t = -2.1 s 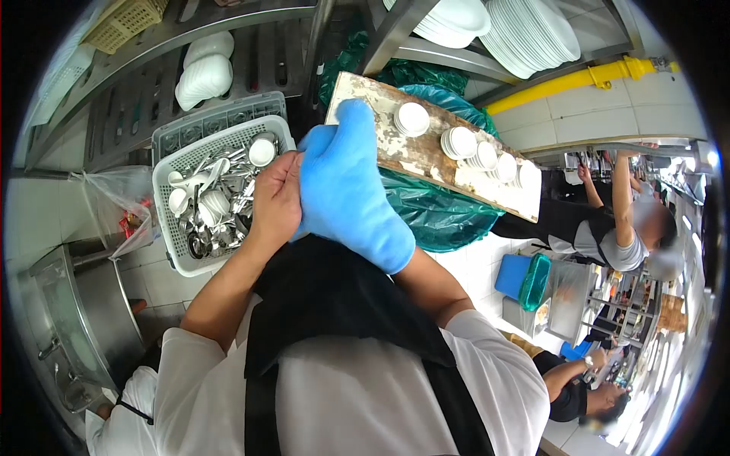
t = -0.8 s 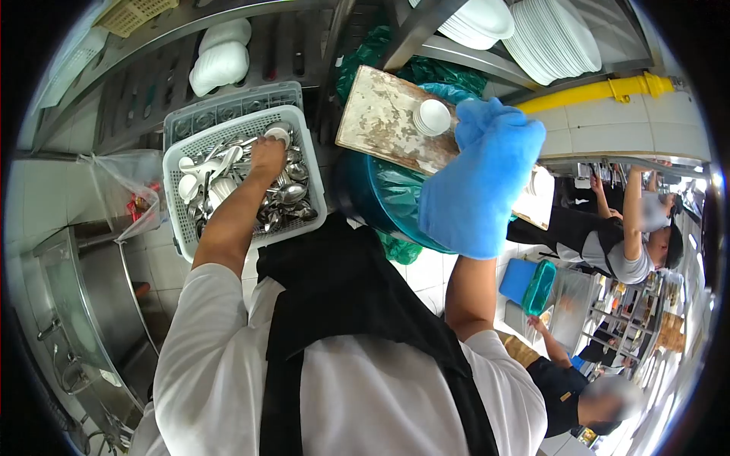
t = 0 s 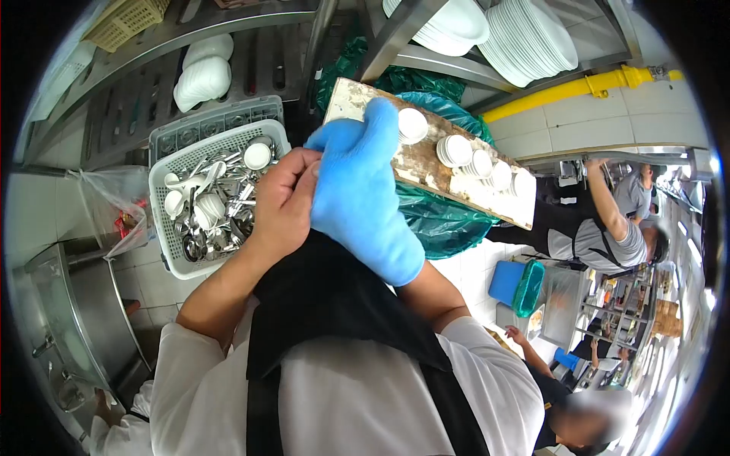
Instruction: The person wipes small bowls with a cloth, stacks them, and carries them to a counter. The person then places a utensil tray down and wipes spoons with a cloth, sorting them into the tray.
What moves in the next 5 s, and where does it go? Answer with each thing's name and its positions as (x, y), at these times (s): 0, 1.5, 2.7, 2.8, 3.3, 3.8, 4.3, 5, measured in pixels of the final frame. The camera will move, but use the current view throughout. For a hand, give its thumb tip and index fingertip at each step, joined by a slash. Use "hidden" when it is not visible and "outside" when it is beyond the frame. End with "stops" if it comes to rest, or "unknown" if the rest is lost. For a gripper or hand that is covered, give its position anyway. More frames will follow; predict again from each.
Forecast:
blue cloth: (363, 194) (447, 203) (387, 202) (403, 206) (436, 172) (449, 198) (358, 188) (440, 211)
small white bowl: (257, 156) (259, 152) (351, 151) (384, 141) (408, 117) (414, 119) stops
small white bowl: hidden hidden (257, 154) (257, 154) (258, 150) (280, 151) (322, 154) (416, 152)
left hand: (318, 161)/(326, 164) (262, 163)/(258, 159) (326, 143)/(339, 122) (327, 142)/(355, 143) (271, 163)/(267, 151) (258, 153)/(257, 150) (322, 163)/(331, 161) (377, 172)/(378, 151)
right hand: (317, 155)/(326, 144) (406, 175)/(420, 159) (350, 168)/(361, 135) (373, 178)/(388, 142) (416, 102)/(421, 107) (438, 163)/(439, 147) (325, 152)/(332, 137) (415, 180)/(422, 145)

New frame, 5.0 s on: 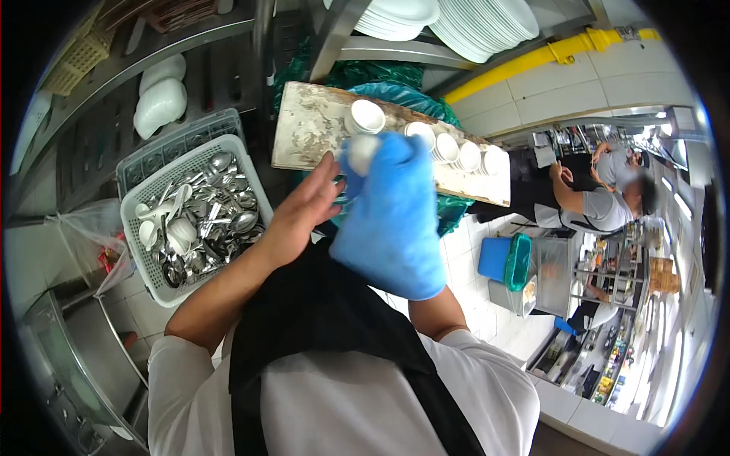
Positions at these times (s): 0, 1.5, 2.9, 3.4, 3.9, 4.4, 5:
blue cloth: (394, 214) (250, 256) (337, 230) (399, 211) (473, 200) (455, 182) (415, 212)
small white bowl: (363, 153) (367, 116) stops
small white bowl: hidden (173, 235) (232, 189) (370, 177) (463, 143) hidden hidden
left hand: (326, 180)/(329, 156) (178, 235)/(177, 235) (218, 192)/(225, 180) (375, 221)/(370, 160) (393, 224)/(392, 181) (195, 235)/(184, 230) (195, 220)/(189, 224)
right hand: (364, 185)/(364, 146) (226, 250)/(194, 238) (300, 218)/(301, 196) (361, 182)/(375, 161) (457, 171)/(471, 157) (463, 133)/(458, 127) (370, 180)/(364, 158)

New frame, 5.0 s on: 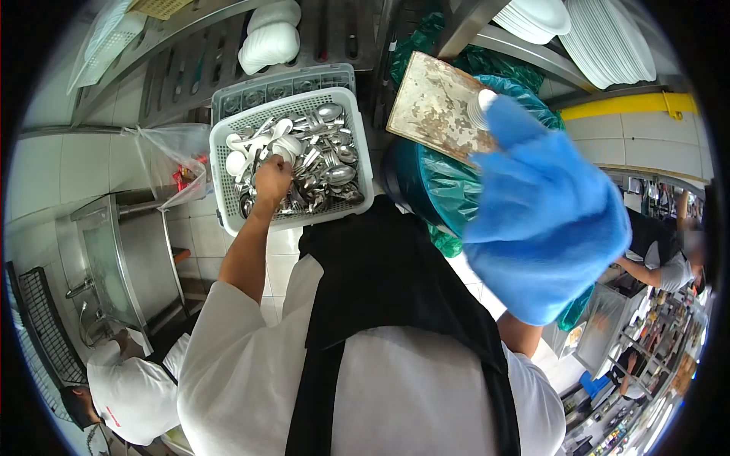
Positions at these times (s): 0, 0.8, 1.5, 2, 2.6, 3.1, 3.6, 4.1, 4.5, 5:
blue cloth: (545, 217) (459, 183) (554, 192) (571, 206) (470, 218) (432, 197) (517, 222) (559, 209) (578, 226) (586, 249)
small white bowl: (281, 155) (420, 144) (500, 142) (539, 143) stops
small white bowl: hidden hidden hidden hidden (282, 147) (396, 157) (469, 165) (527, 164) (560, 165) (560, 165)
left hand: (290, 160)/(282, 163) (428, 199)/(415, 128) (449, 205)/(459, 169) (319, 179)/(310, 168) (287, 154)/(282, 156) (401, 181)/(397, 172) (481, 191)/(471, 142) (393, 175)/(390, 159) (281, 169)/(271, 163) (273, 164)/(271, 165)
right hand: (514, 171)/(511, 147) (414, 158)/(432, 137) (554, 160)/(564, 150) (559, 157)/(570, 153) (441, 204)/(454, 187) (397, 159)/(408, 148) (505, 174)/(518, 162) (568, 174)/(567, 174) (568, 157)/(570, 157) (401, 160)/(405, 158)

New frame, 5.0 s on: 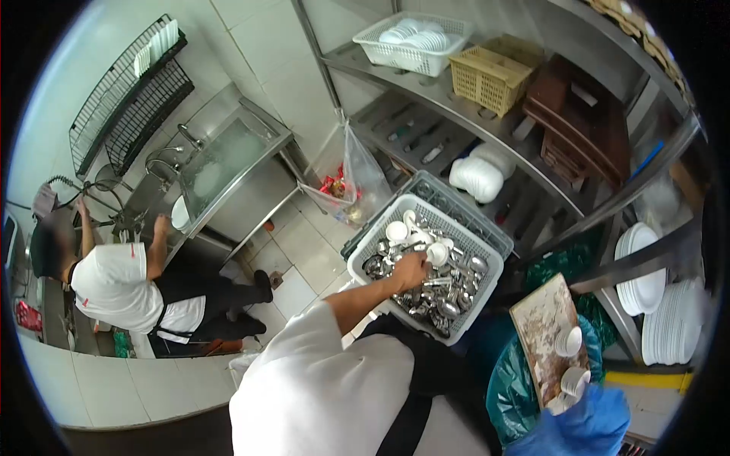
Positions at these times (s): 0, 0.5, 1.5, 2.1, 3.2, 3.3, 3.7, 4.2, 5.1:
blue cloth: (582, 425) (515, 342) (560, 449) (571, 430) (515, 372) (519, 381) (570, 442) (581, 440) (493, 377)
small white bowl: hidden hidden hidden hidden hidden hidden hidden (453, 261) (437, 248)
left hand: (428, 262)/(424, 261) (516, 310)/(509, 311) (499, 364)/(503, 356) (436, 261)/(435, 255) (521, 341)/(538, 313) (535, 350)/(550, 322) (529, 393)/(542, 371) (441, 302)/(442, 284) (434, 252)/(431, 247)
right hand: (533, 334)/(536, 334) (513, 303)/(517, 304) (584, 425)/(584, 425) (585, 405)/(593, 394) (517, 337)/(521, 340) (525, 351)/(528, 355) (587, 434)/(590, 434) (617, 409)/(614, 412) (493, 349)/(497, 333)

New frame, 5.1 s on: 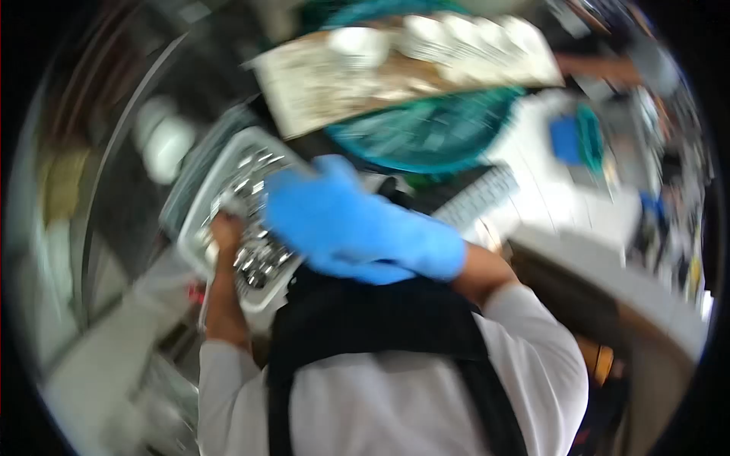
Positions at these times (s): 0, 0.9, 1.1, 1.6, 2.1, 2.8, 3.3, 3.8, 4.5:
blue cloth: (354, 226) (303, 224) (373, 197) (532, 69) (515, 138) (276, 197) (322, 205) (359, 204) (352, 190)
white plastic cutlery basket: (249, 219) (249, 219) (249, 219) (249, 219) (249, 219) (249, 223) (282, 267) (336, 280) (314, 265)
small white bowl: (230, 207) (259, 238) (301, 217) hidden hidden hidden hidden hidden hidden
small white bowl: hidden (227, 202) (227, 202) (227, 202) (227, 202) (224, 205) (249, 252) (306, 280) (281, 261)
left hand: (233, 213)/(229, 215) (258, 241)/(256, 218) (292, 249)/(297, 209) (340, 193)/(335, 177) (241, 272)/(231, 272) (225, 275)/(224, 272) (269, 332)/(265, 326) (355, 341)/(347, 337) (319, 332)/(317, 334)
right hand: (302, 235)/(281, 222) (271, 238)/(254, 213) (351, 216)/(322, 205) (510, 38)/(512, 38) (447, 117)/(423, 77) (257, 208)/(249, 193) (313, 225)/(302, 211) (344, 218)/(337, 209) (334, 221)/(327, 210)

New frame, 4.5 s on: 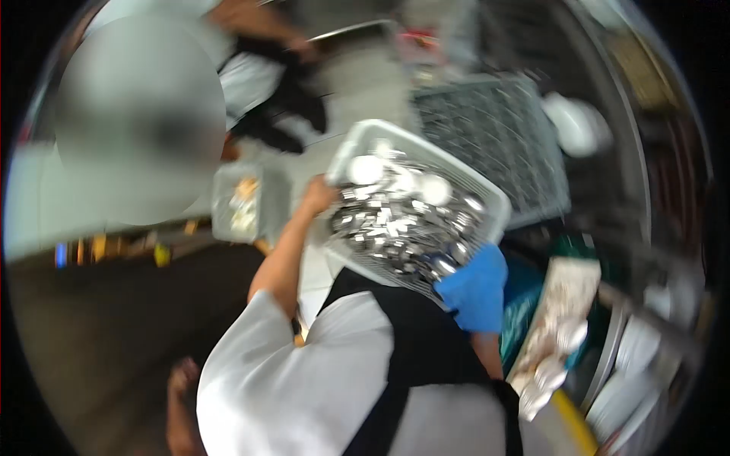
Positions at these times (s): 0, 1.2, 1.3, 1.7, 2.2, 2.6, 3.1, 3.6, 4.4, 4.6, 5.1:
blue cloth: (476, 291) (448, 300) (455, 291) (475, 263) (477, 266) (470, 283) (504, 245) (512, 339) (500, 437) (502, 440) (551, 375)
white plastic cutlery basket: (411, 214) (437, 201) (441, 194) (463, 173) (481, 162) stops
small white bowl: (433, 189) (473, 202) (478, 195) (501, 173) (513, 168) (516, 158) (530, 175) (535, 289) (535, 423) (538, 425) hidden
left hand: (337, 189)/(333, 183) (401, 116)/(410, 114) (403, 109)/(412, 108) (434, 103)/(436, 104) (497, 155)/(506, 158) (516, 161)/(508, 154) (507, 200)/(528, 186) (537, 264)/(537, 267) (573, 330)/(576, 317) (573, 337)/(570, 334) (564, 318)/(566, 306)
right hand: (455, 264)/(464, 259) (437, 296)/(451, 297) (436, 285)/(452, 289) (487, 250)/(493, 247) (473, 227)/(479, 232) (476, 244)/(487, 246) (499, 212)/(530, 204) (512, 312)/(533, 315) (523, 415)/(526, 427) (520, 418)/(530, 429) (568, 366)/(573, 365)

